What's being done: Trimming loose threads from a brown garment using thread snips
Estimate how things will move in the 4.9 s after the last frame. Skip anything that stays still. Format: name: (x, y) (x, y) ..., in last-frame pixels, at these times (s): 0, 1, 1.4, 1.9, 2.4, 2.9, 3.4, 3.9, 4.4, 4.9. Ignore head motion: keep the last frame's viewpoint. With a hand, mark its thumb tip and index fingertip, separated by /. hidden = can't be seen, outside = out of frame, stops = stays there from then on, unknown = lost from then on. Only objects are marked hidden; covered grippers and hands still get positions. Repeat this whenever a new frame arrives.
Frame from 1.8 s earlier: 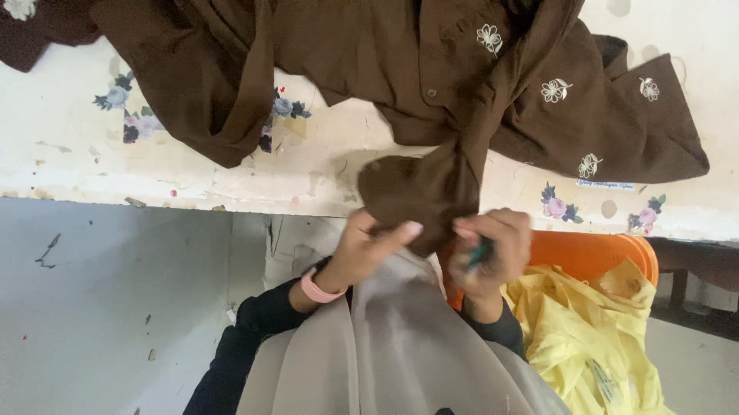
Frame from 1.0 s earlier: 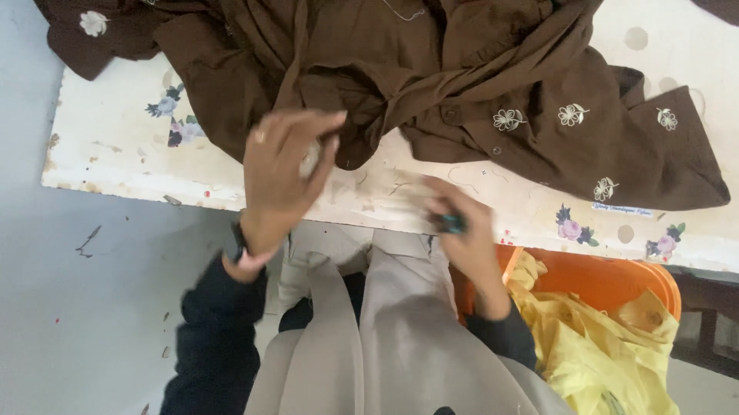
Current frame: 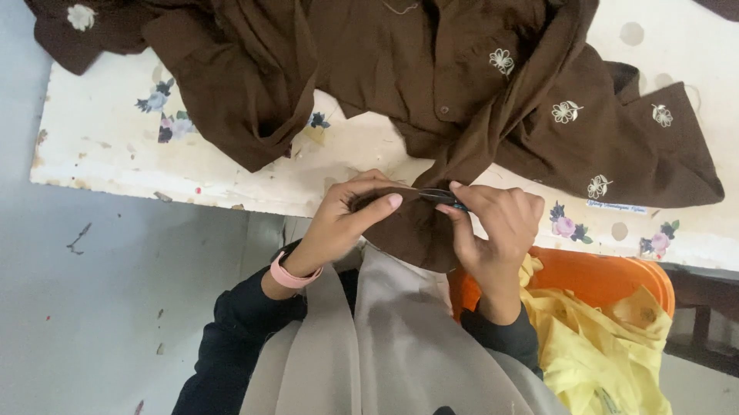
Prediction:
teal and black thread snips: (445, 198) (493, 238) (477, 210) (476, 219) (484, 220) (470, 224) (463, 219) (453, 210) (454, 207) (498, 256)
left hand: (403, 197)/(416, 190) (405, 198)/(430, 190) (416, 217)/(436, 212) (419, 211)/(435, 197) (418, 209)/(435, 200) (405, 195)/(430, 189) (405, 201)/(430, 197) (408, 205)/(435, 200) (410, 203)/(442, 197) (383, 191)/(410, 186)
right hand: (440, 200)/(452, 187) (463, 217)/(465, 219) (451, 193)/(471, 181) (454, 219)/(478, 207) (453, 220)/(475, 202) (443, 227)/(466, 207) (439, 214)/(453, 209) (446, 209)/(463, 207) (461, 204)/(466, 206) (470, 223)/(476, 223)

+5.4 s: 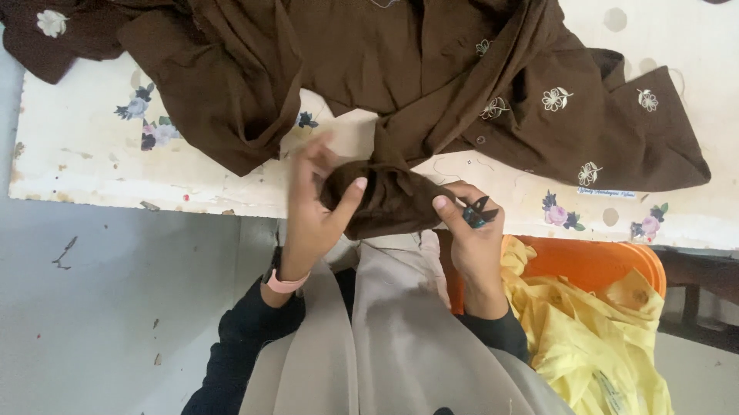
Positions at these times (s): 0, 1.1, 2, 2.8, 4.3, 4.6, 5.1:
brown embroidered garment: (410, 81) (407, 84) (401, 74) (411, 39) (377, 94) (364, 69) (368, 47)
teal and black thread snips: (478, 213) (473, 200) (392, 318) (414, 281) (547, 176) (651, 166) (654, 95)
left hand: (361, 185)/(343, 150) (274, 154)/(259, 135) (394, 252)/(391, 246) (383, 256)/(387, 254) (238, 164)/(201, 73) (72, 128)/(87, 109) (147, 2)/outside
right hand: (437, 197)/(441, 195) (434, 189)/(433, 190) (394, 286)/(394, 274) (421, 250)/(403, 240) (522, 183)/(541, 129) (669, 165)/(659, 139) (669, 100)/(664, 68)

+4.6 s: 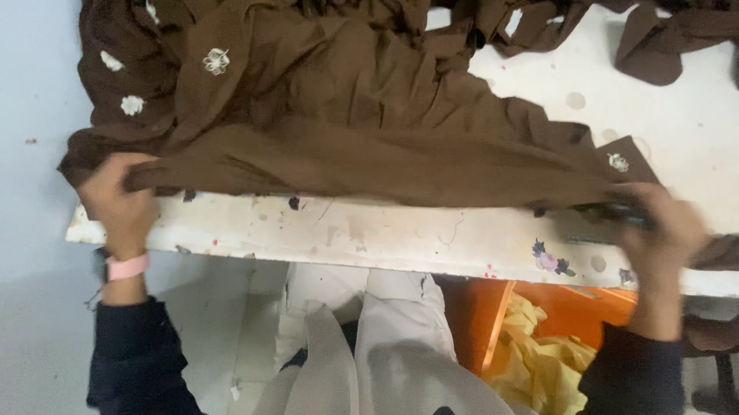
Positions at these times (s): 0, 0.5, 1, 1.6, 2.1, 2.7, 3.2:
brown embroidered garment: (369, 133) (373, 117) (366, 119) (378, 124) (381, 150) (386, 159) (386, 159)
teal and black thread snips: (618, 211) (603, 151) (463, 186) (495, 212) (526, 238) (443, 209) (442, 211)
left hand: (139, 175)/(154, 161) (216, 88)/(180, 28) (326, 199)/(320, 151) (274, 189)/(293, 175) (344, 209)/(347, 192) (388, 143)/(388, 143) (377, 148)/(378, 145)
right hand: (634, 209)/(619, 187) (617, 155)/(605, 131) (460, 199)/(447, 146) (494, 211)/(485, 195) (497, 221)/(487, 219) (450, 212)/(444, 198) (450, 214)/(440, 199)

